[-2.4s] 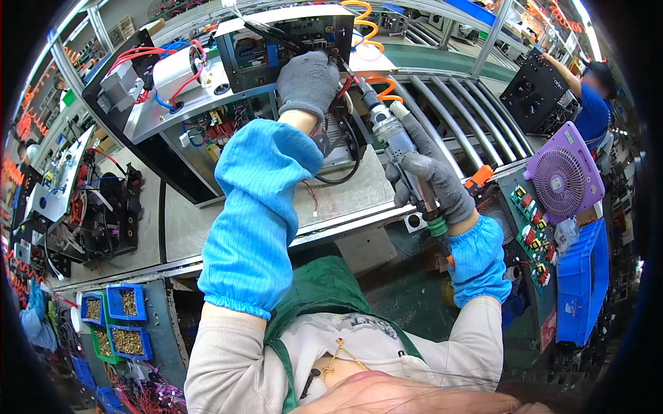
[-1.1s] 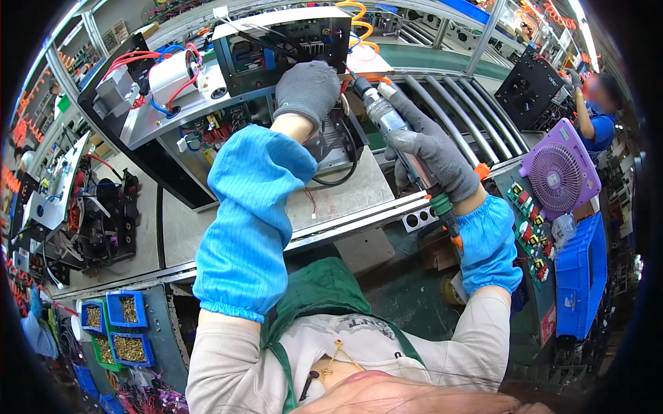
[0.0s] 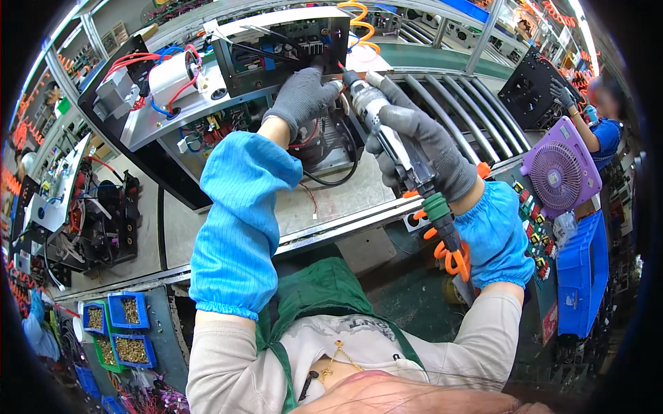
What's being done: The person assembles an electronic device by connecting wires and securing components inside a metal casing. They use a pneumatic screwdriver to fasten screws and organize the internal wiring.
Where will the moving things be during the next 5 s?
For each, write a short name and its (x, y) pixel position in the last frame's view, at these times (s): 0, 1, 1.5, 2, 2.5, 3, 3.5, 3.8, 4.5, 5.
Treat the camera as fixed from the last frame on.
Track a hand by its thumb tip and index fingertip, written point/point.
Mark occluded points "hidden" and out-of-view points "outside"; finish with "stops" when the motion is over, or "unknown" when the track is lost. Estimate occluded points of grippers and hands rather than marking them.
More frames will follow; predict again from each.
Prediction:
silver pneumatic screwdriver: (390, 135) (388, 155) (300, 229) (293, 212) (302, 206) stops
left hand: (336, 85)/(324, 81) (321, 119)/(319, 106) (246, 226)/(248, 221) (229, 203)/(228, 199) (185, 302)/(181, 295) (151, 380)/(148, 380) (137, 377)/(131, 375) (131, 342)/(129, 343) (128, 349)/(126, 350) (123, 352)/(119, 350)
right hand: (388, 120)/(370, 88) (393, 149)/(379, 129) (309, 239)/(301, 222) (302, 217)/(295, 198) (310, 212)/(299, 191) stops

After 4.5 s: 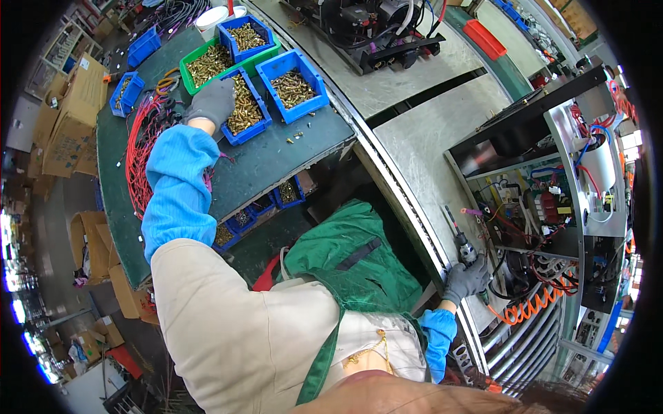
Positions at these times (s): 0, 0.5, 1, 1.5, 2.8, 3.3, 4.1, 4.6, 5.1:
short purple-sleeved connector: hidden hidden hidden hidden (436, 229) (419, 249) (409, 248) (409, 218) (421, 217)
small brass screw: hidden hidden hidden hidden (444, 203) (444, 203) (444, 203) (437, 207) (430, 211)
left hand: (230, 93)/(227, 90) (221, 87)/(220, 81) (365, 133)/(372, 126) (435, 191)/(438, 179) (431, 213)/(438, 214) (416, 240)/(418, 238) (406, 236)/(403, 234) (406, 208)/(402, 211) (420, 213)/(416, 209)
right hand: (464, 267)/(483, 254) (464, 268)/(482, 256) (462, 268)/(479, 261) (462, 270)/(480, 261) (440, 247)/(440, 242) (432, 251)/(429, 250) (427, 246)/(423, 246) (439, 207)/(438, 200) (430, 215)/(436, 207)

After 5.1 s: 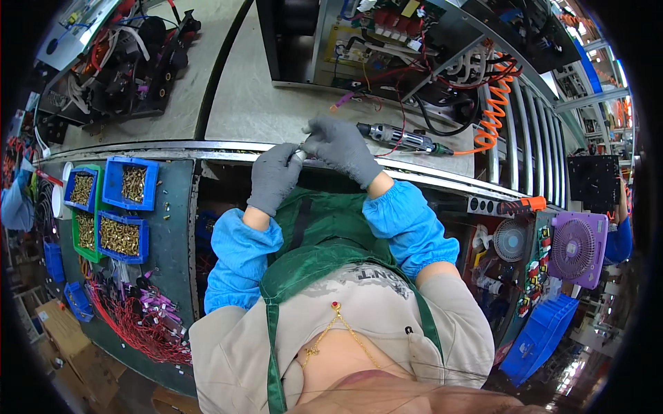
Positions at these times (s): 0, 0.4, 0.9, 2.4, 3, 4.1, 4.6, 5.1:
short purple-sleeved connector: (307, 154) (313, 159) (322, 165) (319, 149) hidden (320, 122) hidden hidden
red wire with purple-sleeved ring terminal: (343, 99) (343, 99) (343, 99) (343, 99) (363, 87) hidden hidden hidden
left hand: (301, 154)/(298, 152) (309, 156)/(310, 149) (322, 149)/(323, 146) (324, 134)/(324, 129) (371, 111)/(368, 109) (327, 98)/(331, 104) (318, 105)/(319, 110) (320, 107)/(320, 112)
right hand: (310, 146)/(310, 133) (319, 150)/(320, 135) (340, 139)/(337, 140) (373, 108)/(378, 94) (340, 104)/(334, 104) (334, 105)/(326, 89) (338, 81)/(343, 80) (352, 82)/(353, 79)

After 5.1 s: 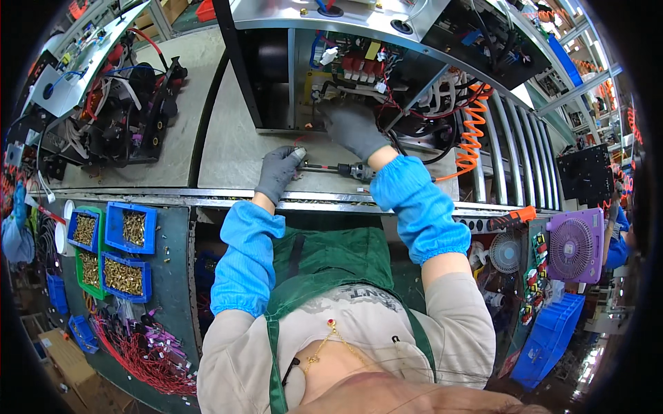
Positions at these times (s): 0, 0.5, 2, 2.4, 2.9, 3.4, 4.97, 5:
left hand: (303, 149)/(304, 154) (313, 161)/(314, 153) (318, 153)/(318, 152) (302, 142)/(308, 139) (314, 147)/(308, 140) (316, 148)/(312, 140) (323, 147)/(320, 142) (322, 145)/(318, 141)
right hand: (331, 122)/(332, 119) (330, 154)/(319, 142) (325, 153)/(328, 137) (332, 131)/(333, 127) (332, 130)/(333, 126) (326, 137)/(327, 133) (355, 122)/(351, 113) (357, 124)/(353, 114)

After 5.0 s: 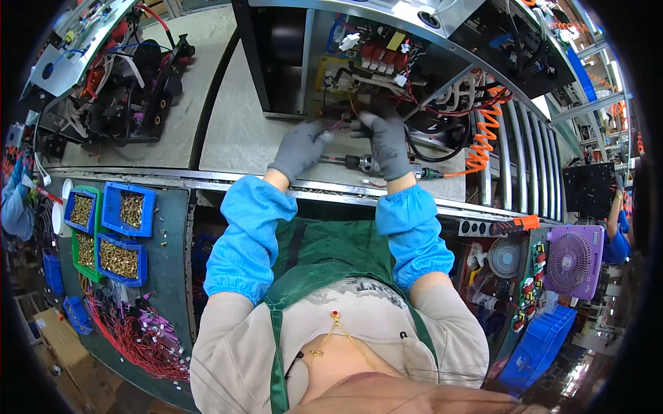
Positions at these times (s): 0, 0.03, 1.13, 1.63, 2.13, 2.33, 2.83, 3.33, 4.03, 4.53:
red wire with purple-sleeved ring terminal: (338, 124) (337, 123) (331, 110) (330, 108) (334, 111) (332, 104) hidden hidden hidden hidden
left hand: (331, 135)/(327, 130) (329, 134)/(325, 128) (326, 119)/(326, 117) (326, 112)/(330, 112) (326, 116)/(331, 116) (324, 110)/(330, 111) (330, 108)/(328, 100) (329, 110)/(332, 92) (336, 112)/(336, 93) (337, 113)/(338, 93)
right hand: (366, 112)/(362, 103) (367, 115)/(364, 103) (337, 122)/(340, 114) (337, 120)/(341, 112) (344, 118)/(345, 112) (347, 119)/(347, 112) (360, 121)/(357, 110) (379, 112)/(379, 97) (345, 100)/(347, 97) (346, 103)/(349, 102)

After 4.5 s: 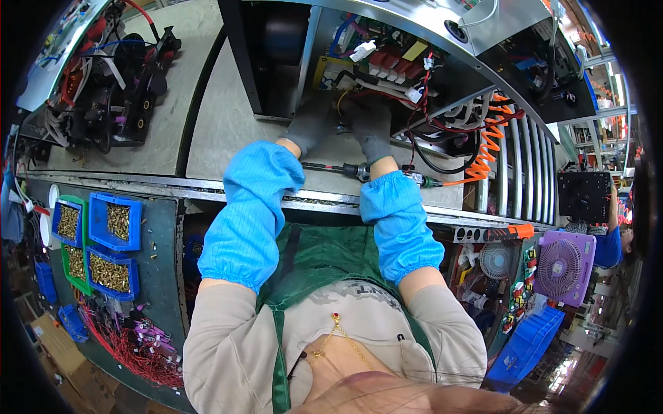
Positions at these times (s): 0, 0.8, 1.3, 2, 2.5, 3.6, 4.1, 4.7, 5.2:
silver pneumatic screwdriver: (367, 173) (367, 173) (367, 173) (367, 173) (367, 173) (367, 173) (385, 190) (377, 234) (356, 186)
left hand: (335, 116)/(336, 94) (334, 115)/(336, 92) (335, 105)/(335, 97) stops
right hand: (345, 105)/(348, 104) (346, 107)/(348, 108) (346, 103)/(352, 104) (347, 101)/(353, 100) (348, 102)/(352, 101) (362, 136)/(368, 126) (387, 206)/(396, 195) (390, 256)/(386, 201) (353, 206)/(366, 158)

